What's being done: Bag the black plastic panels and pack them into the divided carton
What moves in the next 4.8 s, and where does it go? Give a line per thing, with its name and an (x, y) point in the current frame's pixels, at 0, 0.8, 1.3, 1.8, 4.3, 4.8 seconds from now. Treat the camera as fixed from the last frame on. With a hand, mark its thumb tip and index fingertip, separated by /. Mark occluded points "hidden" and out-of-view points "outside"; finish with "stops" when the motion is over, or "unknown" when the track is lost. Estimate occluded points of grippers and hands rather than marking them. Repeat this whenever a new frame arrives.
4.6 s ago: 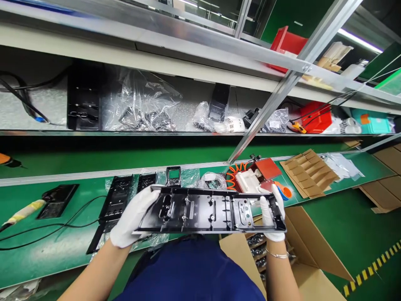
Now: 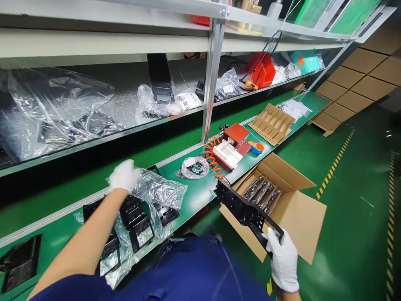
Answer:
long black plastic panel: (247, 214) (238, 212) (234, 208) (233, 222) (188, 189) (183, 165)
clear plastic bag: (157, 189) (158, 183) (168, 188) (166, 186) (187, 189) (182, 164)
left hand: (147, 169)/(143, 167) (192, 192)/(188, 193) (200, 193)/(197, 197) (192, 185)/(190, 189) unknown
right hand: (268, 228)/(269, 234) (259, 229)/(261, 237) (259, 229)/(258, 234) (258, 237)/(256, 239) (202, 201)/(205, 195) (226, 206)/(222, 210)

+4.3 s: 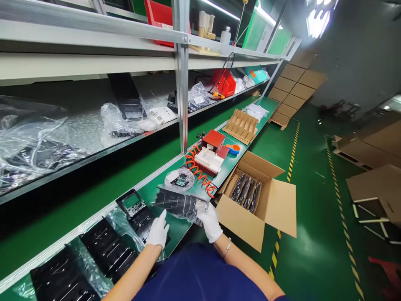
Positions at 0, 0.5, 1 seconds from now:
long black plastic panel: (179, 204) (168, 181) (227, 175)
clear plastic bag: (177, 205) (167, 180) (227, 177)
right hand: (195, 212)/(197, 205) (219, 209)/(216, 215) (235, 191)/(230, 185)

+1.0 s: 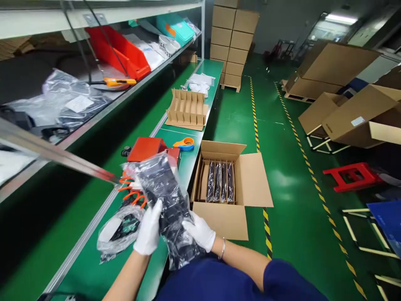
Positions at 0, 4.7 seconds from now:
right hand: (184, 224)/(182, 209) outside

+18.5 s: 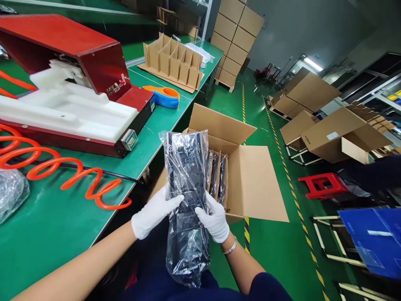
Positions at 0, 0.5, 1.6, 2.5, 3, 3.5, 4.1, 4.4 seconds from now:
long black plastic panel: (187, 205) (176, 206) (189, 172) (175, 191) (160, 205) (171, 215) (177, 208) (178, 210)
clear plastic bag: (187, 209) (176, 210) (189, 174) (175, 198) (160, 212) (171, 222) (177, 216) (178, 215)
left hand: (187, 194)/(188, 180) (181, 184)/(187, 175) (173, 207)/(172, 207) unknown
right hand: (194, 209)/(198, 187) (198, 203)/(195, 184) (196, 180)/(197, 170) (197, 212)/(195, 194) (194, 216)/(192, 196) (171, 196)/(174, 176) (164, 203)/(168, 181) (187, 194)/(191, 176)

